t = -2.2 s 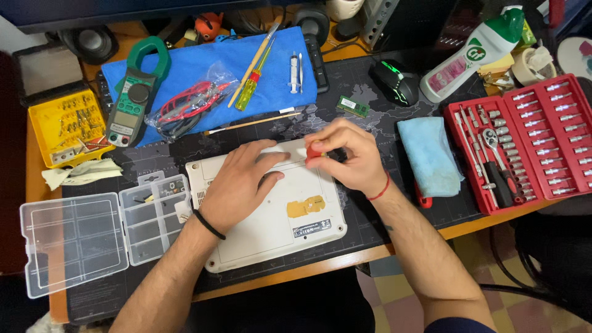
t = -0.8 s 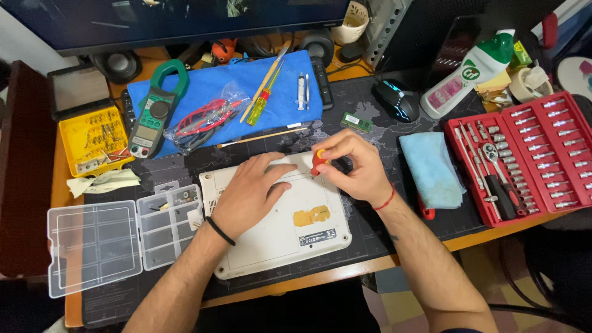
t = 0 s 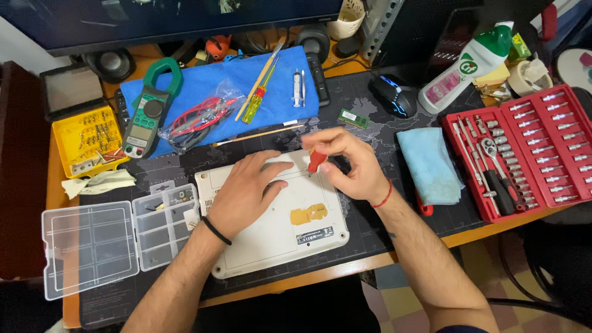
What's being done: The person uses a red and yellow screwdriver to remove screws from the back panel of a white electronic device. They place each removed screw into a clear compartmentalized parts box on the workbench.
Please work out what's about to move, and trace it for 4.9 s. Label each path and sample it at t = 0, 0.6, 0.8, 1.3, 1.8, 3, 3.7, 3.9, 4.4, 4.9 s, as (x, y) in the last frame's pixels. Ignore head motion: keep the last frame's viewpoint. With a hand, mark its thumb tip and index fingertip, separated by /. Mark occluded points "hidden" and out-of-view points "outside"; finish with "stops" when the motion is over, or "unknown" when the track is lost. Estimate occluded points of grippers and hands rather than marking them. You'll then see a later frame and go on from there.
red and yellow screwdriver: (315, 162) (316, 162) (313, 162) (314, 161) (314, 160) (319, 160) (331, 150) (334, 146) (336, 142) (238, 205)
left hand: (284, 185)/(290, 168) (284, 185)/(290, 168) (284, 184)/(290, 168) (285, 184)/(291, 168) (284, 185)/(290, 169) (284, 184)/(290, 167) (301, 195)/(309, 177) (305, 198)/(304, 182) (234, 177)/(239, 172) (120, 246)/(130, 252)
right hand: (317, 160)/(315, 154) (313, 167)/(318, 153) (320, 158)/(312, 154) (313, 165)/(318, 153) (313, 166)/(314, 150) (314, 167)/(317, 148) (325, 154)/(334, 134) (325, 153)/(338, 127) (332, 149)/(347, 108) (239, 214)/(242, 182)

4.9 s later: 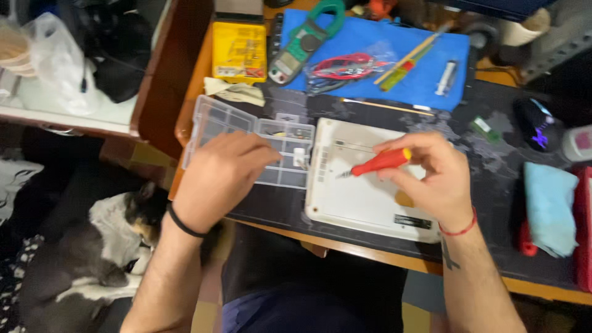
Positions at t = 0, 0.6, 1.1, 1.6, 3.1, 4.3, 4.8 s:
red and yellow screwdriver: (379, 163) (363, 166) (366, 169) (366, 170) (366, 168) (397, 142) (403, 139)
left hand: (266, 153)/(272, 162) (251, 173)/(247, 185) (252, 170)/(251, 187) (262, 174)/(262, 189) (264, 172)/(261, 184) (338, 143)/(334, 148) (344, 142)/(342, 143)
right hand: (376, 172)/(394, 144) (362, 176)/(375, 152) (364, 182)/(381, 158) (365, 182)/(382, 159) (364, 181)/(382, 158) (394, 147)/(423, 131) (396, 144)/(423, 130)

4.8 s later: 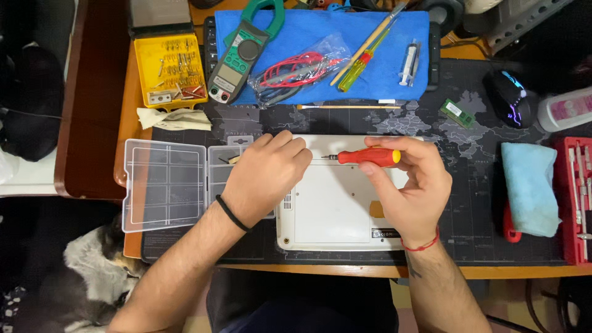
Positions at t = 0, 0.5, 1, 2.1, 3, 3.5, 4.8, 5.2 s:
red and yellow screwdriver: (364, 156) (364, 157) (364, 155) (356, 156) (344, 155) (338, 141) (333, 146) (323, 157)
left hand: (305, 160)/(303, 161) (297, 161)/(304, 167) (295, 166)/(296, 171) (305, 163)/(304, 162) (294, 156)/(299, 160) (297, 166)/(294, 170) (297, 175)/(294, 174) (297, 176)/(292, 175)
right hand: (359, 163)/(384, 145) (359, 163)/(383, 146) (358, 163)/(382, 143) (352, 164)/(364, 136) (347, 162)/(352, 131) (342, 143)/(343, 110) (338, 150)/(338, 121) (323, 161)/(323, 134)

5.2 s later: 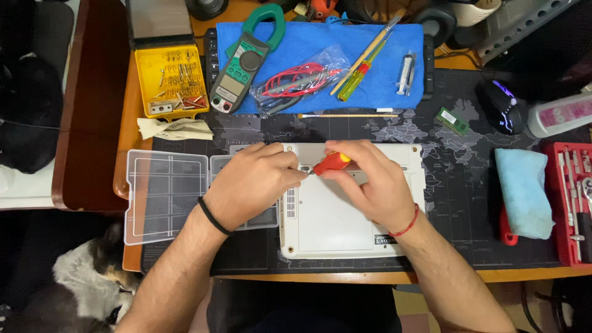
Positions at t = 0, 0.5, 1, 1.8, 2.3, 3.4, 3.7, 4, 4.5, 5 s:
red and yellow screwdriver: (328, 165) (322, 167) (324, 162) (310, 170) (311, 167) (314, 167) (318, 164) (316, 168) stops
left hand: (301, 184)/(296, 183) (299, 179)/(297, 182) (300, 180)/(297, 182) (300, 180)/(294, 182) (296, 161)/(292, 157) (294, 162)/(296, 150) stops
right hand: (328, 168)/(329, 143) (322, 171)/(317, 147) (327, 168)/(320, 136) (314, 168)/(303, 160) (316, 163)/(302, 152) (311, 174)/(313, 160) (317, 166)/(321, 155) (315, 171)/(317, 161) (319, 177)/(318, 165) (325, 171)/(312, 168)

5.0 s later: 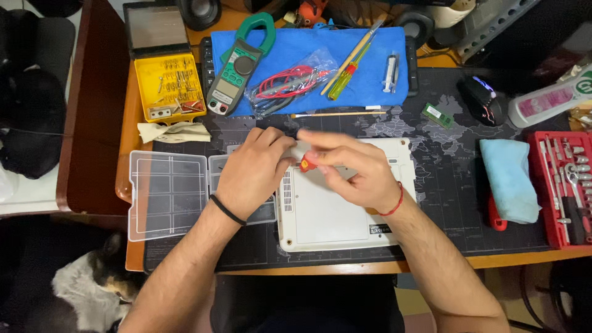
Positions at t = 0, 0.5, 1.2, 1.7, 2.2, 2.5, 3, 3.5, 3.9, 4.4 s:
right hand: (318, 162)/(306, 159) (303, 171)/(306, 165) (312, 157)/(303, 149) (308, 159)/(311, 148) (313, 154)/(306, 145) (303, 164)/(301, 157) (307, 163)/(312, 147) (310, 162)/(301, 157) (306, 165)/(301, 155) (311, 160)/(315, 149)

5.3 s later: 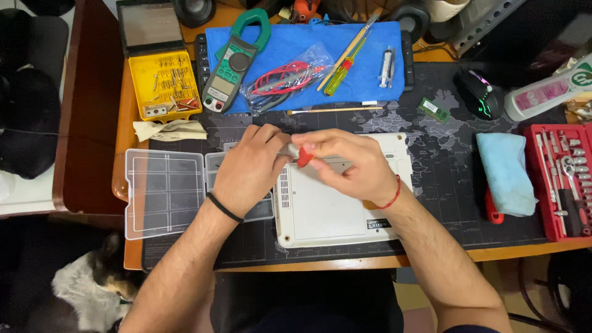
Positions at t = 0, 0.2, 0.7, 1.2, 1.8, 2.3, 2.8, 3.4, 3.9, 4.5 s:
red and yellow screwdriver: (304, 156) (310, 151) (305, 156) (307, 154) (303, 158) (304, 156) (307, 155) (307, 152) (323, 143) (322, 145)
left hand: (286, 158)/(288, 141) (286, 158)/(288, 142) (287, 157)/(288, 142) (288, 158)/(288, 141) (286, 157)/(287, 142) (287, 157)/(289, 141) (285, 157)/(287, 141) (287, 156)/(286, 141) (297, 162)/(296, 138) (280, 155)/(290, 126)
right hand: (304, 159)/(300, 150) (308, 157)/(314, 144) (306, 157)/(301, 151) (305, 158)/(307, 153) (303, 160)/(300, 155) (301, 159)/(304, 153) (303, 159)/(307, 151) (303, 156)/(305, 145) (323, 145)/(333, 130) (321, 148)/(327, 135)

